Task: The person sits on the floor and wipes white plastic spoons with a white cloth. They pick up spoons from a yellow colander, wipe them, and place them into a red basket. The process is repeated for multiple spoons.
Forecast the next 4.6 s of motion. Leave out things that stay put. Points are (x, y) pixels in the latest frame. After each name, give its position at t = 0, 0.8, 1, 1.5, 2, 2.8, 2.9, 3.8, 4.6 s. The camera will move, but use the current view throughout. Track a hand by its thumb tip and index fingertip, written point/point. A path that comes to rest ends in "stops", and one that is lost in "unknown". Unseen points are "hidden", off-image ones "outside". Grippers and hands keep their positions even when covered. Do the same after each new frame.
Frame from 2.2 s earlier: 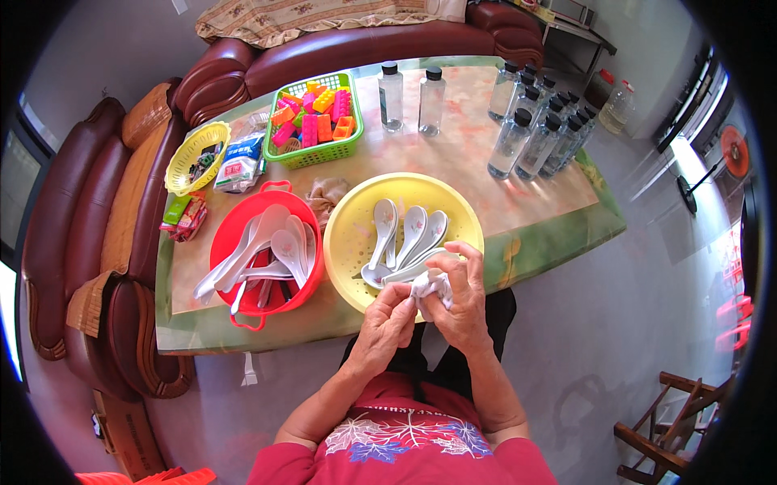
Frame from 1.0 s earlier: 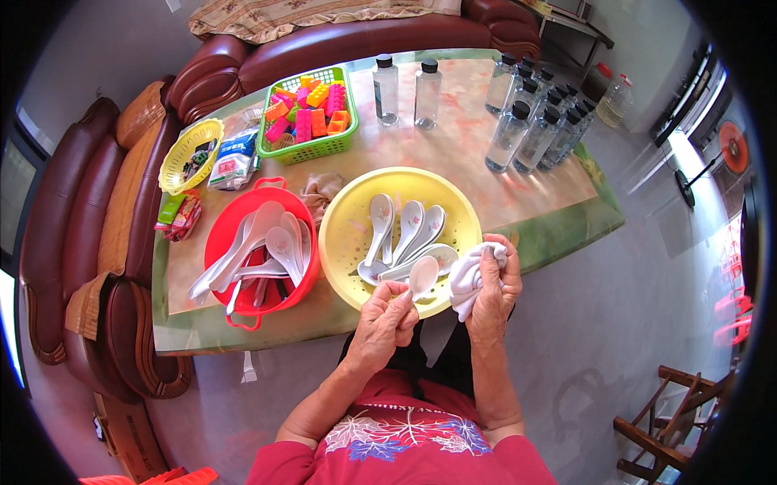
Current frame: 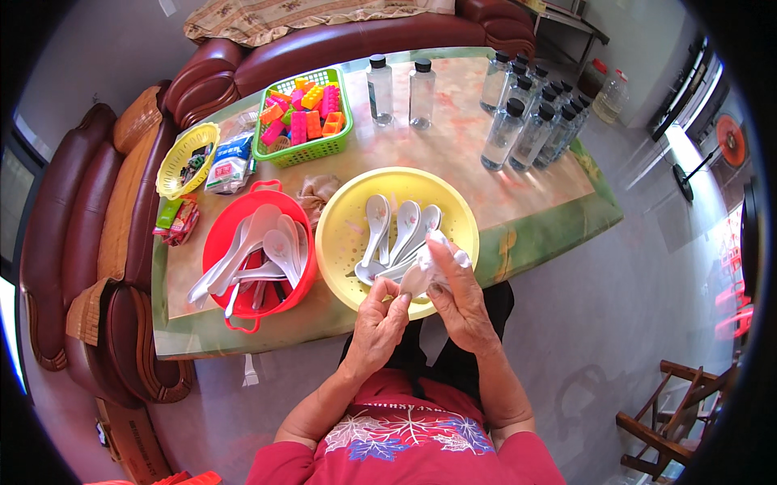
white cloth: (442, 257) (423, 284) (430, 278) (417, 280) (461, 258) (435, 282) (425, 291) (429, 277) (451, 329)
small translucent white spoon: (414, 281) hidden hidden hidden (417, 279) (407, 277) (404, 262) (395, 274) (268, 237)
left hand: (408, 294)/(404, 301) (410, 303)/(413, 284) (408, 301)/(412, 290) (406, 295)/(410, 284) (404, 301)/(405, 289) (400, 297)/(400, 285) (397, 289)/(394, 276) (388, 269)/(387, 281) (259, 238)/(257, 239)
right hand: (432, 287)/(433, 245) (420, 294)/(419, 274) (422, 282)/(431, 265) (414, 290)/(412, 280) (444, 265)/(457, 246) (428, 279)/(427, 265) (412, 293)/(413, 280) (403, 288)/(423, 266) (431, 332)/(443, 317)

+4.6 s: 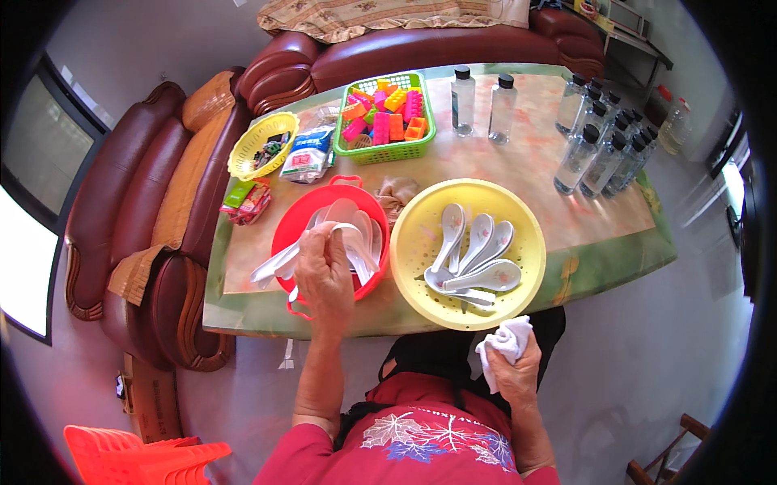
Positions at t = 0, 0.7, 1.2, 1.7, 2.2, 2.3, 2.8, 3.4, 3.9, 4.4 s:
white cloth: (505, 344) (507, 344) (513, 342) (509, 345) (515, 342) (533, 326) (508, 257) (474, 291) (512, 247) (467, 290)
white soup spoon with floral print: (452, 228) (452, 228) (452, 228) (455, 227) (471, 240) (475, 250) (493, 290) (475, 251) (491, 282) (471, 249)
left hand: (337, 231)/(335, 231) (343, 234)/(335, 213) (441, 254)/(435, 242) (439, 248)/(436, 241) (452, 264)/(455, 258) (454, 277)/(459, 265) (479, 310)/(491, 297) (459, 290)/(469, 275) (466, 309)/(482, 299) (424, 274)/(467, 276)
right hand: (486, 345)/(500, 332) (490, 345)/(503, 329) (496, 344)/(509, 330) (491, 348)/(505, 334) (499, 343)/(513, 329) (515, 327)/(531, 310) (497, 259)/(515, 237) (459, 309)/(472, 273) (508, 248)/(503, 238) (465, 309)/(469, 280)

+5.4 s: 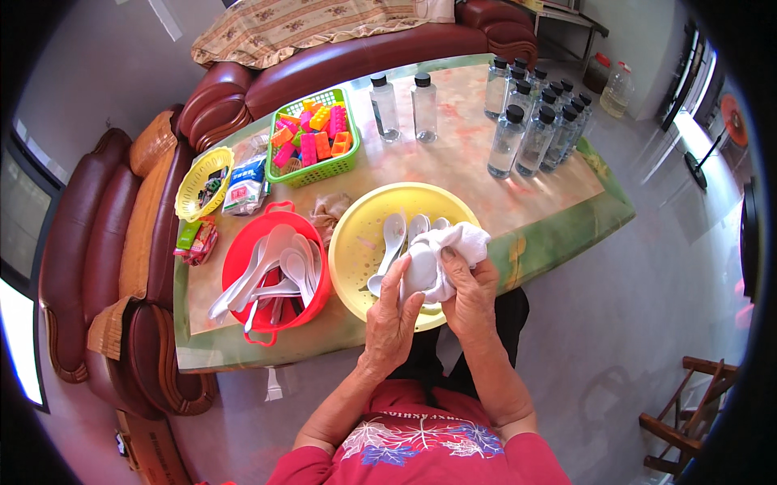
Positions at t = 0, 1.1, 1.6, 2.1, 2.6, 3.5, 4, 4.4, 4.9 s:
white cloth: (450, 251) (402, 280) (407, 336) (388, 317) (430, 267) (393, 304) (412, 348) (403, 275) (405, 329)
white soup spoon with floral print: (419, 269) hidden (401, 272) (399, 264) (396, 270) (382, 252) (386, 265) (410, 327) (393, 269)
left hand: (411, 287)/(401, 256) (386, 282)/(407, 274) (373, 279)/(402, 273) (365, 277)/(400, 272) (384, 275)/(410, 281) (372, 268)/(400, 256) (374, 266)/(404, 253) (384, 283)/(411, 269) (385, 269)/(399, 259)
right hand: (449, 252)/(448, 231) (410, 287)/(412, 258) (413, 346)/(401, 330) (402, 320)/(391, 283) (414, 278)/(422, 244) (403, 303)/(396, 270) (416, 342)/(405, 321) (403, 280)/(403, 249) (415, 323)/(405, 298)

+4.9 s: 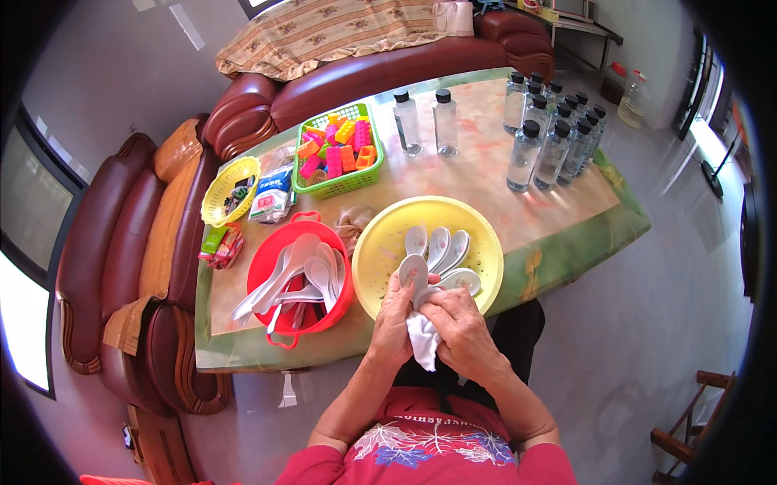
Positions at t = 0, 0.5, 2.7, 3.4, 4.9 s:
white cloth: (422, 336) (434, 296) hidden (478, 321) (463, 254)
white soup spoon with floral print: (413, 278) (411, 286) (327, 289) stops
white soup spoon with floral print: (415, 240) (415, 240) (415, 240) (424, 253) (434, 275)
left hand: (406, 278)/(419, 269) (399, 276)/(435, 280) (399, 266)/(397, 256) (411, 275)/(417, 270) (430, 296)/(421, 266)
right hand: (432, 331)/(423, 306) (427, 302)/(427, 269) unknown

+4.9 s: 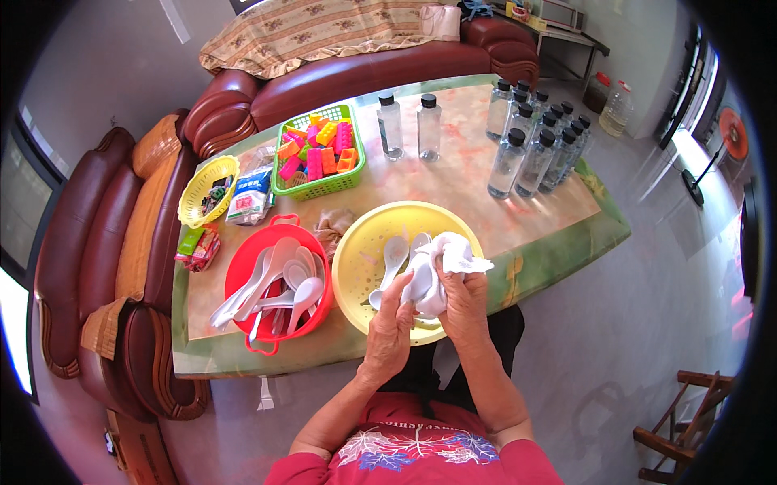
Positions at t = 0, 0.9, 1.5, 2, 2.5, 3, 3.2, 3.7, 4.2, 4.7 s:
white cloth: (447, 261) (404, 331) (403, 340) (396, 325) (441, 339) (411, 328) (409, 343) (408, 305) (399, 353) (411, 335)
white soup spoon with floral print: (419, 283) (409, 273) (401, 278) (401, 273) (387, 269) (423, 280) (418, 280) (417, 281) (416, 282) (418, 288)
left hand: (413, 302)/(404, 272) (362, 288)/(417, 287) (359, 289)/(413, 284) (364, 283)/(412, 276) (395, 294)/(403, 271) (396, 294)/(415, 284) (395, 288)/(420, 285) (387, 290)/(416, 295) (396, 288)/(420, 290) (417, 319)/(392, 287)
right hand: (443, 260)/(440, 249) (409, 321)/(408, 295) (407, 330)/(403, 305) (405, 325)/(405, 301) (429, 335)/(433, 307) (423, 321)/(419, 297) (416, 335)/(413, 315) (423, 303)/(425, 273) (419, 345)/(409, 323) (417, 320)/(413, 294)

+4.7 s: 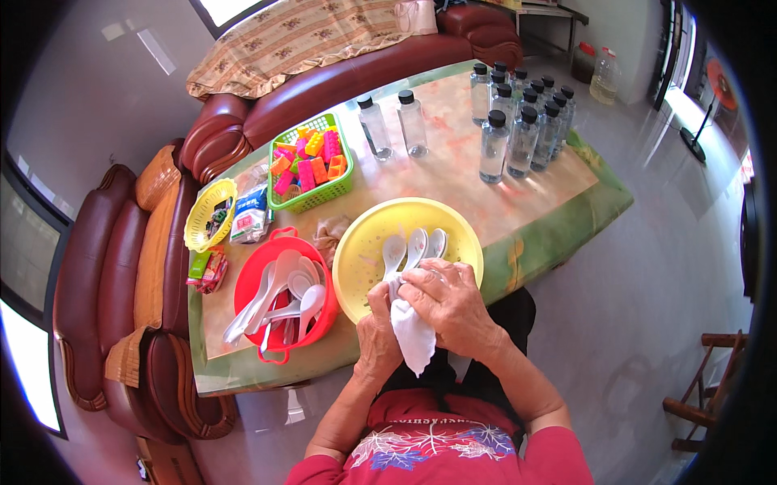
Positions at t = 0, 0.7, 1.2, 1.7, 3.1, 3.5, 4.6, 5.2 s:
white cloth: (412, 330) (460, 279) (414, 295) (415, 325) (398, 312) (393, 270) (410, 266) (411, 284)
white soup spoon with floral print: (416, 283) (419, 292) (401, 279) (384, 268) (392, 274) (389, 306) (404, 296) (407, 324)
left hand: (419, 314)/(389, 285) (414, 300)/(415, 292) (389, 284)/(407, 282) (368, 279)/(384, 272) (367, 285)/(394, 277) (360, 290)/(394, 282) (400, 292)/(411, 290) (407, 302)/(421, 299)
right hand: (416, 315)/(408, 289) (442, 281)/(432, 263) (411, 279)/(423, 247) (417, 311)/(421, 284) (403, 331)/(391, 305) (397, 295)/(389, 265) (405, 280)/(408, 254) (409, 283)/(401, 258)

